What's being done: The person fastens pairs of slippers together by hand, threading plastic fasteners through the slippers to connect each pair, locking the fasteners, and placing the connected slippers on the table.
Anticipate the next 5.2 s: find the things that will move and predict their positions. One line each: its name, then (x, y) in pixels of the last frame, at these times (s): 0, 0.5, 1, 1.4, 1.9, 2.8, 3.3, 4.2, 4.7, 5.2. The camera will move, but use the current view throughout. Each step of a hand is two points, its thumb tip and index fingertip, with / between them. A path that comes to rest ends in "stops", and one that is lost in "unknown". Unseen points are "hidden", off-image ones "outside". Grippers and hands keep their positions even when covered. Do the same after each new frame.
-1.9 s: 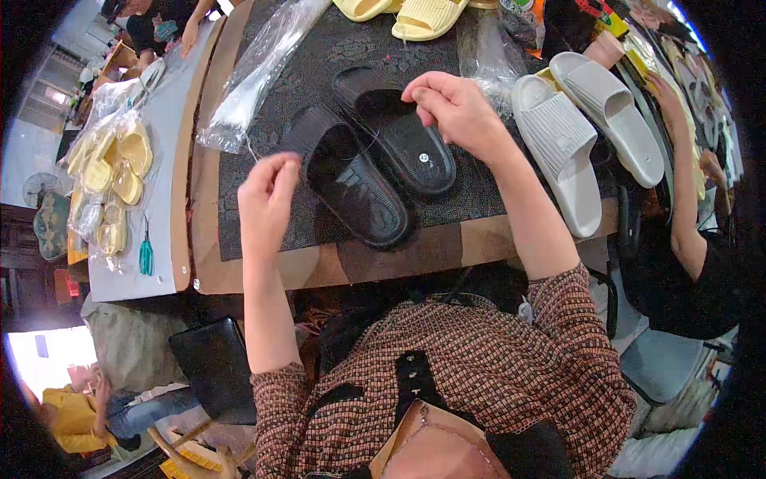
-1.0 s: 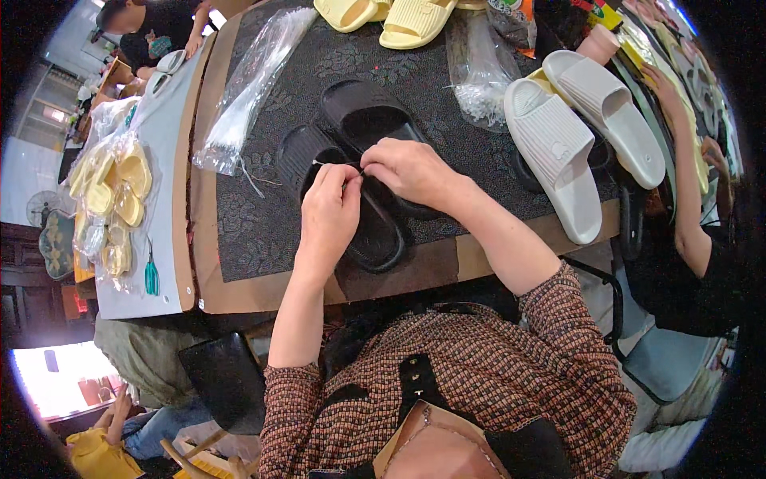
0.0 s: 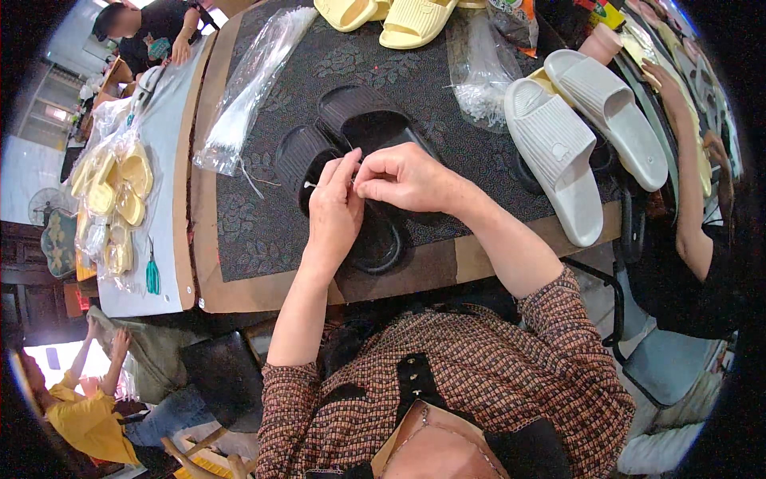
clear plastic fastener: (356, 182) (364, 172) (355, 165) (361, 170) (364, 175) (363, 176) (363, 176) (364, 174) (356, 167) (361, 161)
clear plastic fastener: (318, 186) (336, 160) (345, 148) (341, 145) (340, 143) (339, 147) (339, 153) (339, 150) (339, 158) (356, 125)
left hand: (359, 180)/(360, 154) (362, 185)/(369, 186) (341, 181)/(352, 178) (362, 184)/(358, 169) (369, 181)/(366, 179) (370, 182)/(367, 184) (366, 183)/(367, 188) (367, 180)/(367, 185) (350, 167)/(361, 174) (360, 172)/(354, 159)
right hand: (364, 191)/(365, 188) (375, 162)/(361, 149) (377, 159)/(378, 155) (369, 163)/(370, 162) (369, 167)/(367, 166) (368, 170)/(367, 168) (369, 171)/(369, 168) (370, 169)/(369, 167) (368, 172)/(365, 164) (372, 157)/(366, 156)

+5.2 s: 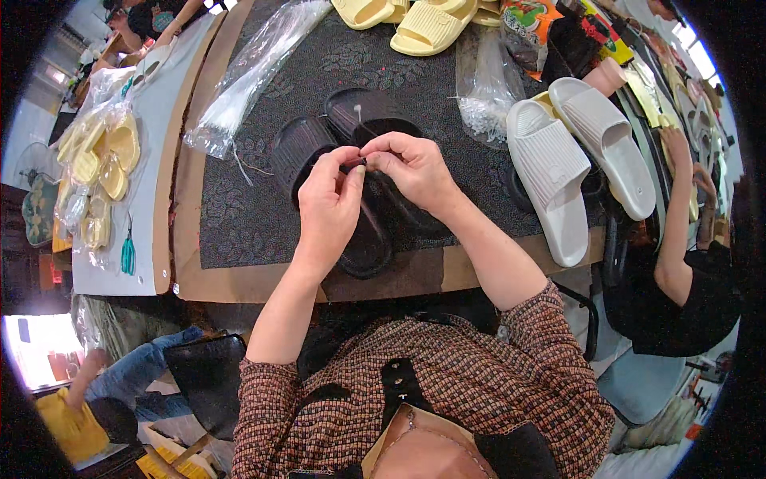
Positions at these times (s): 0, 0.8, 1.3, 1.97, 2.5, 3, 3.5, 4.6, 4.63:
black slipper: (332, 198) (332, 198) (332, 198) (332, 198) (332, 198) (332, 198) (332, 198) (466, 126) (482, 120)
black slipper: (385, 158) (385, 158) (385, 158) (385, 158) (385, 158) (385, 158) (385, 158) (576, 180) (587, 178)
clear plastic fastener: (361, 159) (365, 157) (367, 152) (366, 148) (365, 161) (365, 159) (359, 146) (572, 68) (582, 66)
clear plastic fastener: (361, 122) (362, 129) (399, 97) (374, 110) (359, 137) (362, 119) (373, 115) (536, 198) (548, 196)
left hand: (359, 170)/(355, 156) (361, 164)/(360, 155) (357, 166)/(356, 162) (354, 163)/(360, 160) (362, 167)/(365, 166) (359, 169)/(362, 168) (350, 165)/(357, 164) (270, 140)/(271, 130) (269, 140)/(271, 130)
right hand: (372, 157)/(366, 155) (374, 157)/(376, 155) (380, 144)/(379, 142) (379, 151)/(377, 149) (372, 162)/(373, 160) (373, 153)/(371, 152) (375, 150)/(371, 142) (633, 48)/(621, 41) (644, 50)/(634, 43)

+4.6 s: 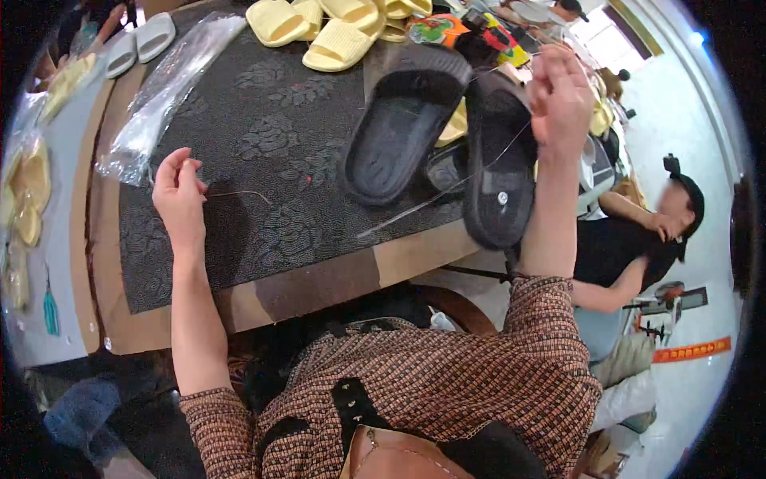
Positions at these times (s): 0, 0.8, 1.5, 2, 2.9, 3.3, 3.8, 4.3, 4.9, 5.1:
black slipper: (405, 123) (485, 122) stops
black slipper: (499, 162) (541, 160) (543, 153) stops
clear plastic fastener: (467, 182) (422, 186) (388, 191) (383, 174) hidden hidden (378, 169) (376, 137) (365, 126) (366, 125)
right hand: (550, 55)/(541, 50) (529, 65)/(520, 61) (399, 192)/(388, 195) (386, 209)/(378, 213) (390, 206)/(382, 209) (393, 205)/(384, 208) (388, 207)/(382, 203) (407, 144)/(407, 141) (394, 127)/(395, 124) (392, 125)/(393, 123)

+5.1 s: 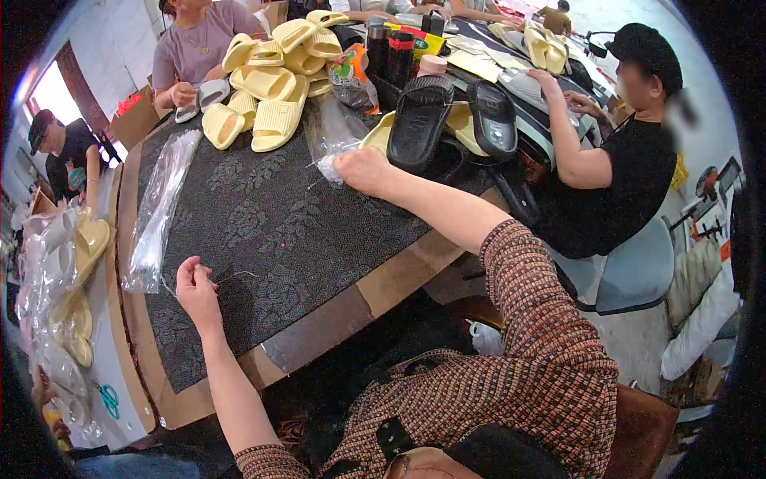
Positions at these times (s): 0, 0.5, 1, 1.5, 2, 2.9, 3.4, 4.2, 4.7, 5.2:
clear plastic fastener: (323, 178) (320, 179) (321, 179) (321, 182) (310, 202) (247, 195) (248, 221) (271, 220) (335, 237) (348, 247)
clear plastic fastener: hidden hidden hidden hidden (288, 231) (293, 234) (247, 225) (263, 237) (262, 203) (224, 238)
left hand: (198, 265)/(199, 258) (200, 265)/(200, 257) (200, 264)/(202, 258) (200, 264)/(202, 257) (203, 263)/(205, 256) (249, 234)/(260, 229) (246, 232)/(253, 231) (275, 254)/(282, 255) (258, 247)/(263, 248) (198, 284)/(198, 283)
right hand: (345, 168)/(346, 166) (347, 167)/(348, 165) (347, 166)/(349, 164) (344, 169)/(349, 164) (334, 192)/(342, 185) (254, 181)/(257, 195) (264, 224)/(261, 229) (269, 231)/(267, 238) (316, 139)/(306, 147) (326, 135)/(314, 139)

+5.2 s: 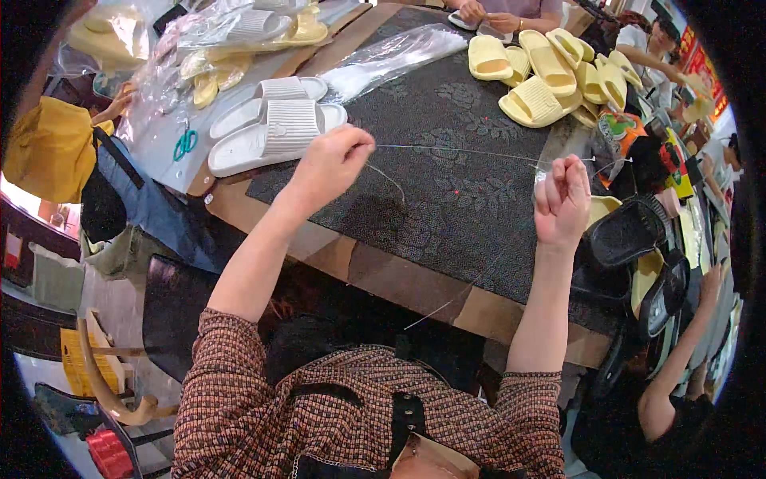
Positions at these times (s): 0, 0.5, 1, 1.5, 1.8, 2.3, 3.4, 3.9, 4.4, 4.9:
light grey slipper: (266, 101) (266, 101) (266, 101) (289, 123) (323, 140) (395, 169) (386, 172) stops
light grey slipper: (278, 135) (278, 135) (287, 131) (305, 154) (362, 162) (433, 199) (440, 207) stops
clear plastic fastener: (503, 257) (483, 267) (492, 259) (496, 253) (507, 251) hidden (418, 274) (409, 291) (392, 266) (380, 263)
clear plastic fastener: (455, 150) (469, 152) (426, 207) (426, 207) hidden hidden hidden hidden hidden hidden
left hand: (368, 147)/(368, 146) (288, 130)/(289, 126) (267, 118)/(263, 97) (282, 117)/(276, 123) (336, 121)/(336, 126) (413, 149)/(405, 147) (359, 189)/(398, 183) (333, 206)/(355, 203) (342, 216)/(355, 218) (351, 207)/(356, 211)
right hand: (578, 165)/(568, 158) (539, 155)/(530, 154) (539, 157)/(529, 157) (542, 155)/(533, 154) (569, 161)/(557, 159) (601, 174)/(593, 173) (433, 278)/(421, 270) (459, 286)/(455, 279) (446, 257)/(435, 250) (423, 253)/(411, 244)

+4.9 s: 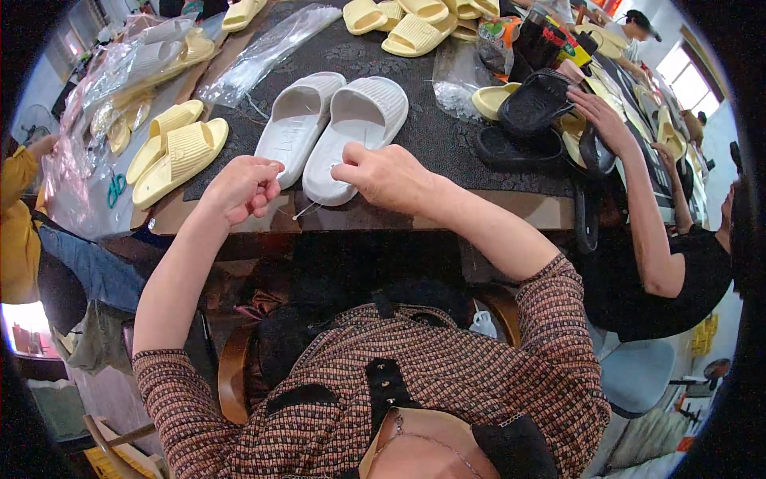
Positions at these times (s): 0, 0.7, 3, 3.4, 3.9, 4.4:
light grey slipper: (298, 127) (298, 127) (307, 135) (305, 129) (317, 119) (317, 134)
light grey slipper: (356, 138) (356, 138) (356, 138) (356, 138) (366, 143) (364, 156)
clear plastic fastener: (321, 201) (386, 104) (402, 117) (349, 77) (362, 66) (368, 69)
left hand: (278, 164)/(284, 169) (305, 120)/(306, 111) (318, 111)/(325, 109) (319, 108)/(326, 107) (323, 83)/(329, 83) (365, 71)/(365, 61)
right hand: (355, 176)/(341, 172) (397, 98)/(391, 93) (316, 80)/(315, 81) (342, 55)/(343, 59) (361, 47)/(360, 52) (362, 63)/(358, 70)

